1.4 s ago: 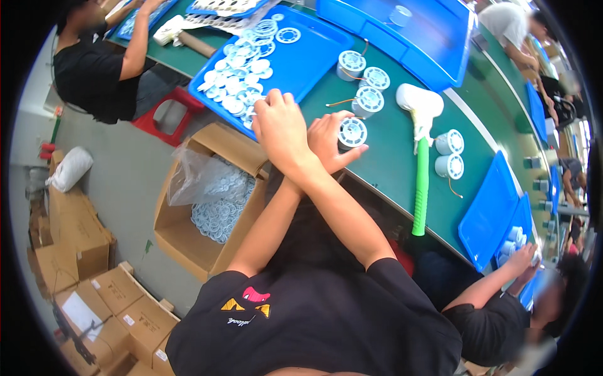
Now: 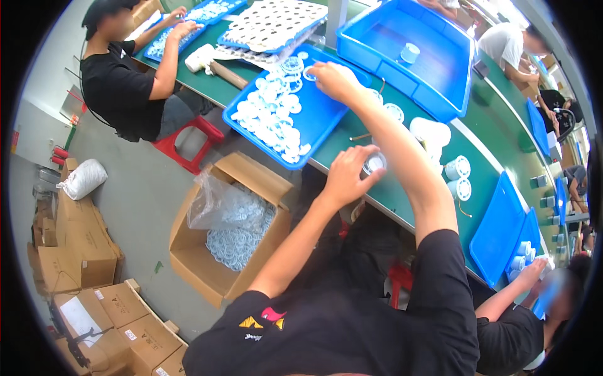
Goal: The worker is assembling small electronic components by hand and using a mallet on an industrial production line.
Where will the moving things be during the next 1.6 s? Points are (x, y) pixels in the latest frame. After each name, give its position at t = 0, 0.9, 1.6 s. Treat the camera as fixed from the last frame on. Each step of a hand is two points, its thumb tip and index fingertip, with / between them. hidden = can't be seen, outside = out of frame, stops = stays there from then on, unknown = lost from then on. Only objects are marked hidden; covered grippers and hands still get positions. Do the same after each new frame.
light blue slotted plastic ring: (310, 73) (397, 188) (394, 177)
left hand: (385, 172)/(375, 148) (377, 171)/(368, 152) (373, 178)/(360, 138)
right hand: (319, 79)/(310, 74) (399, 185)/(397, 174) (381, 190)/(406, 167)

